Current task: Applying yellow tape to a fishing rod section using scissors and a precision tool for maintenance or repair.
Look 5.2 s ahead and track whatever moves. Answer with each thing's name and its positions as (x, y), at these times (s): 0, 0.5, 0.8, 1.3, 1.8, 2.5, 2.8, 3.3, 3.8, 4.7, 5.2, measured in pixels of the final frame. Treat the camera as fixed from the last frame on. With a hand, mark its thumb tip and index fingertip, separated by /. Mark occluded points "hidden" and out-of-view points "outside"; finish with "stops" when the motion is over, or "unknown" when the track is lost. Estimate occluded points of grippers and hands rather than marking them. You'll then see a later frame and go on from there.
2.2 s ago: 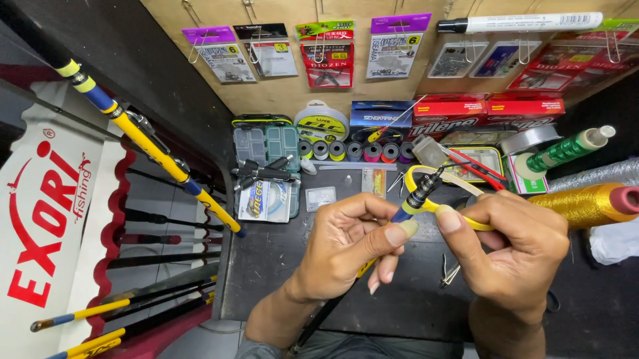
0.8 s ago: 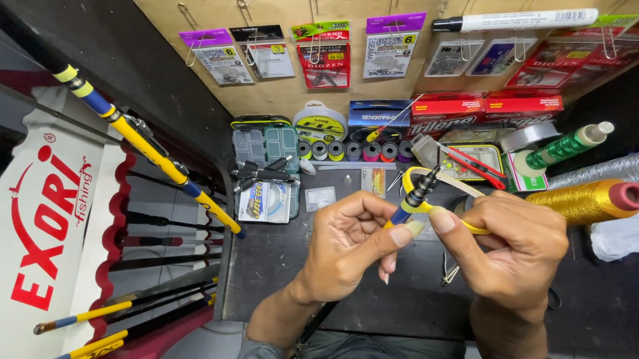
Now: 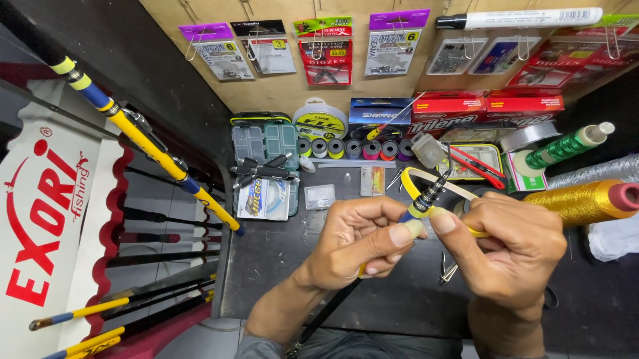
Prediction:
telescopic fishing rod, black with yellow and blue: (363, 269) (369, 258) (383, 237) (392, 277) (393, 313) (355, 298) (371, 315) (396, 321) (406, 318) (382, 301) (363, 324)
thin roll of yellow tape: (447, 202) (438, 202) (447, 208) (454, 250) (470, 327) (434, 328) (441, 340) (456, 344) (465, 338) (438, 334) (442, 284)
black-handled scissors: (549, 297) (549, 297) (549, 297) (549, 297) (549, 297) (515, 286) (524, 290) (554, 341) (517, 333) (509, 314) outside
left hand: (407, 233)/(415, 237) (405, 216)/(408, 242) (425, 233)/(406, 213) (435, 273)/(432, 263) (443, 314)/(433, 280) (402, 300)/(392, 278) (412, 316)/(404, 302) (439, 325)/(431, 314) (448, 322)/(442, 310) (422, 309)/(415, 299) (391, 293)/(389, 286)
right hand: (435, 210)/(466, 253) (425, 211)/(450, 248) (446, 220)/(443, 234) (445, 279)/(443, 289) (513, 325)/(494, 294) (523, 310)/(528, 278) (537, 317)/(528, 281) outside/(550, 300) (555, 330)/(509, 277) (505, 292)/(511, 260) (451, 321)/(433, 323)

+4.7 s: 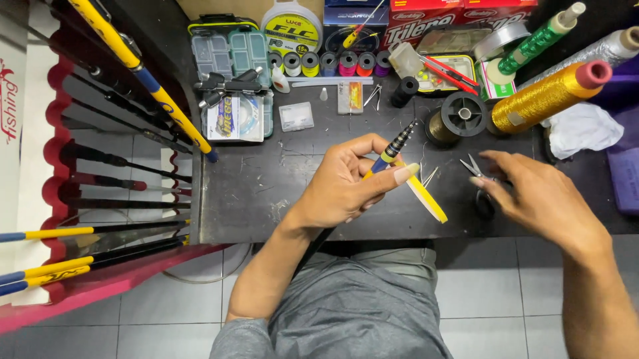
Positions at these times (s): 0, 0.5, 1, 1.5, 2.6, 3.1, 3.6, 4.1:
telescopic fishing rod, black with yellow and blue: (368, 176) (351, 195) (367, 188) (372, 185) (376, 183) (372, 183) (371, 187) (367, 188)
thin roll of yellow tape: (423, 195) (426, 159) (449, 150) (482, 134) (465, 119) (450, 110) stops
black-handled scissors: (484, 187) (506, 185) stops
left hand: (408, 173)/(400, 170) (378, 157)/(376, 157) (408, 177)/(393, 163) (418, 181)/(396, 161) (406, 175)/(413, 166) (380, 196)/(379, 175) (376, 197)/(381, 166) (371, 199)/(376, 171)
right hand: (478, 184)/(483, 156) (435, 189)/(416, 201) (462, 176)/(443, 190) (433, 183)/(480, 174) (425, 155)/(471, 158) (415, 144)/(462, 147) (417, 150)/(459, 151) (419, 141)/(459, 150)

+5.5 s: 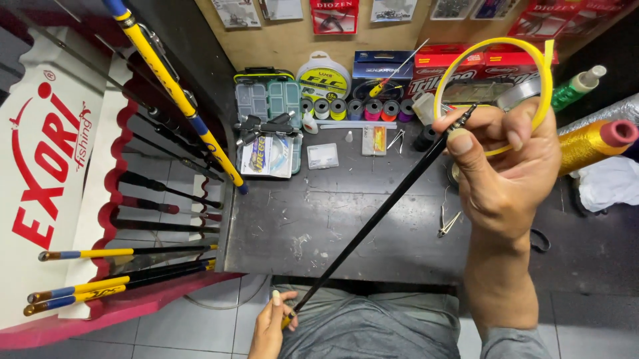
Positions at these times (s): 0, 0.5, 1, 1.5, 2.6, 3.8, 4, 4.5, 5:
telescopic fishing rod, black with yellow and blue: (369, 226) (354, 231) (355, 233) (390, 189) (381, 162) (384, 164) stops
thin roll of yellow tape: (492, 97) (474, 94) (477, 95) (493, 87) (455, 142) (455, 141) (454, 141) (454, 140) (465, 131)
left hand: (277, 296)/(297, 295) (253, 297)/(272, 317) (288, 281)/(292, 272) (429, 168)/(427, 140) (415, 138)/(412, 110) (418, 139)/(419, 113) (418, 139)/(419, 113) (418, 141)/(422, 115) (416, 140)/(417, 116)
right hand: (456, 133)/(513, 139) (439, 135)/(496, 141) (440, 144)/(499, 146) (467, 136)/(507, 139) (466, 150)/(458, 146) (466, 152)/(457, 147) (465, 153)/(457, 147) (463, 150)/(455, 145) (460, 140)/(462, 150)

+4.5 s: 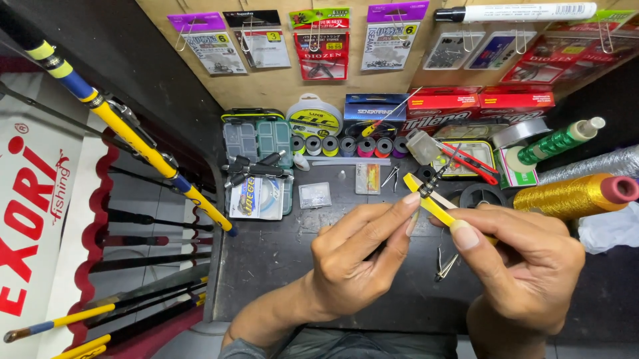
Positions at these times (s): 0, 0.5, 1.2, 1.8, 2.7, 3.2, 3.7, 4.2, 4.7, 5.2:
telescopic fishing rod, black with yellow and blue: (373, 252) (371, 249) (366, 241) (368, 258) (364, 259) (365, 258) (366, 259) (368, 267) (364, 265) (358, 258)
thin roll of yellow tape: (447, 212) (459, 205) (458, 195) (459, 195) (458, 197) (459, 198) (457, 199) (450, 201) (447, 208) (439, 204)
left hand: (408, 220)/(412, 199) (406, 217)/(407, 197) (405, 221)/(401, 195) (400, 226)/(412, 195) (400, 224)/(406, 193) (406, 228)/(404, 215) (401, 231)/(411, 211) (403, 231)/(419, 222) (397, 216)/(411, 238) (403, 223)/(406, 226)
right hand: (458, 227)/(448, 216) (454, 216)/(456, 224) (445, 202)/(449, 218) (442, 202)/(449, 222) (443, 203)/(450, 224) (445, 205)/(460, 232) (444, 208)/(455, 233) (433, 210)/(435, 226) (429, 218)/(446, 243) (422, 218)/(436, 237)

